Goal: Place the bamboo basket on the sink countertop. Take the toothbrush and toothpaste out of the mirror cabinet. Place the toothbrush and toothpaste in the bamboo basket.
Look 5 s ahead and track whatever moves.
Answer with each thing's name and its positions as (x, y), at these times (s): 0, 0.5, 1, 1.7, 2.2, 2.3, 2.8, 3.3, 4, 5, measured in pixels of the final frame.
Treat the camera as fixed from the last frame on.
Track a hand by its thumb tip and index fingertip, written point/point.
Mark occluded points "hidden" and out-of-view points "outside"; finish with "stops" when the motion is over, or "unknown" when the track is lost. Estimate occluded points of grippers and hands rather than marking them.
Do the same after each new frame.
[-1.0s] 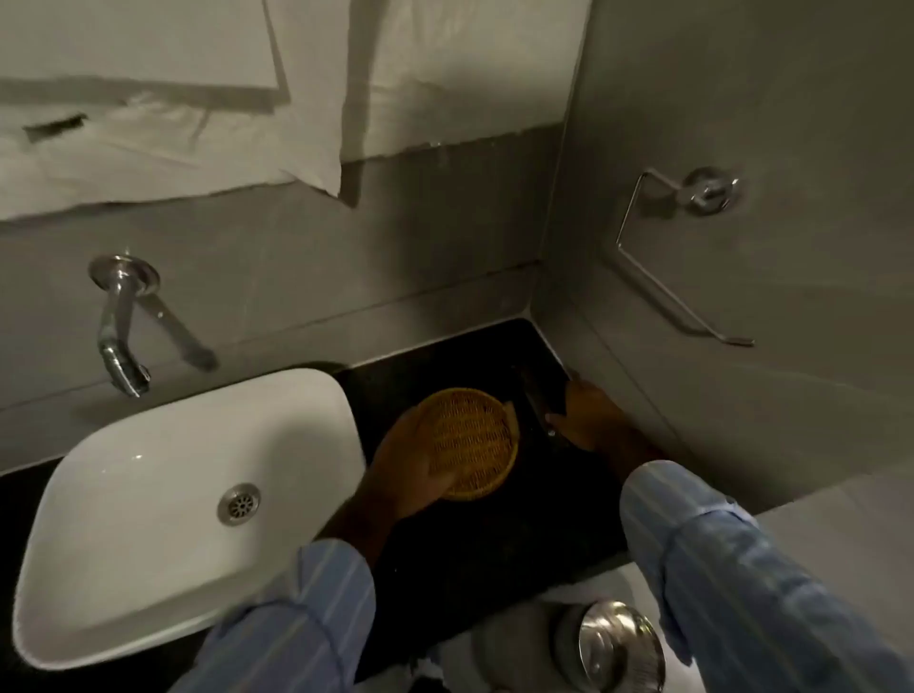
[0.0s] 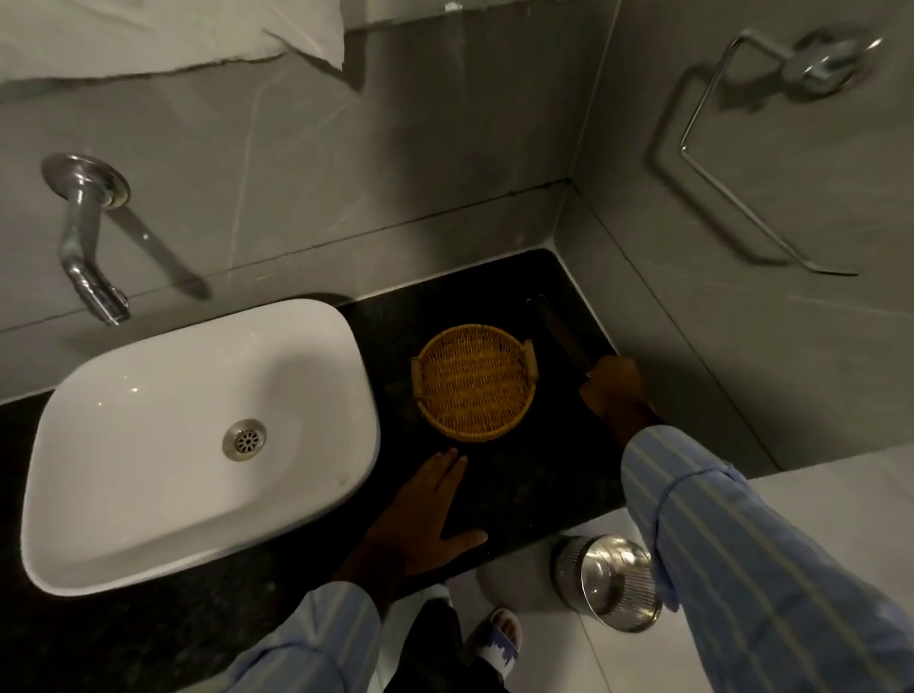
long dark brown cardboard box: (566, 340) (537, 231) (550, 159) (551, 144) (568, 122) (563, 120) (551, 0) (579, 29) (646, 29) (624, 566)
white toothbrush: hidden hidden hidden hidden hidden hidden hidden hidden (516, 174) (688, 573)
small red and blue toothpaste tube: hidden hidden hidden hidden hidden hidden hidden (533, 139) (516, 239) (673, 590)
left hand: (485, 533)/(462, 457) (485, 254)/(449, 219) (483, 44)/(498, 57) (514, 0)/(508, 18) (465, 68)/(479, 51) (452, 102)/(453, 77) (468, 115)/(492, 125) (538, 157)/(545, 150) (512, 234)/(511, 234) (677, 594)/(664, 587)
right hand: (592, 386)/(600, 387) (614, 294)/(622, 295) (666, 238)/(659, 207) (667, 212)/(667, 182) (644, 86)/(614, 97) (632, 79)/(606, 88) outside outside outside (739, 625)/(717, 634)

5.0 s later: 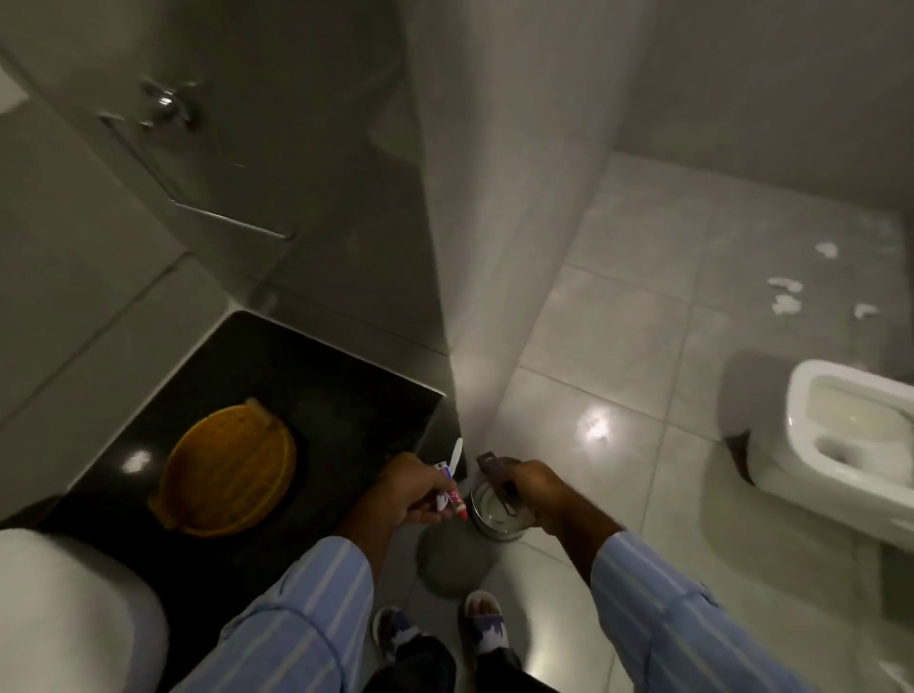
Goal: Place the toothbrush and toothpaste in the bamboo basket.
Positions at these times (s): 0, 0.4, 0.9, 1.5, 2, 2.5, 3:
long dark brown cardboard box: (500, 481) (530, 512) (493, 505) (493, 505) (493, 505) hidden hidden
white toothbrush: (451, 469) (478, 473) (476, 463) (355, 421) (202, 416) (209, 429) (232, 433)
small red and blue toothpaste tube: (450, 489) (475, 496) (455, 479) (321, 398) (149, 454) (167, 457) (190, 459)
left hand: (451, 490)/(447, 492) (476, 492)/(470, 495) (456, 475)/(453, 472) (310, 412)/(310, 387) (139, 460)/(130, 451) (165, 455)/(153, 448) (178, 446)/(175, 439)
right hand: (498, 472)/(492, 490) (540, 502)/(539, 501) (496, 445)/(491, 440) (339, 429)/(334, 416) (191, 417)/(205, 411) (205, 421)/(215, 422) (226, 429)/(236, 428)

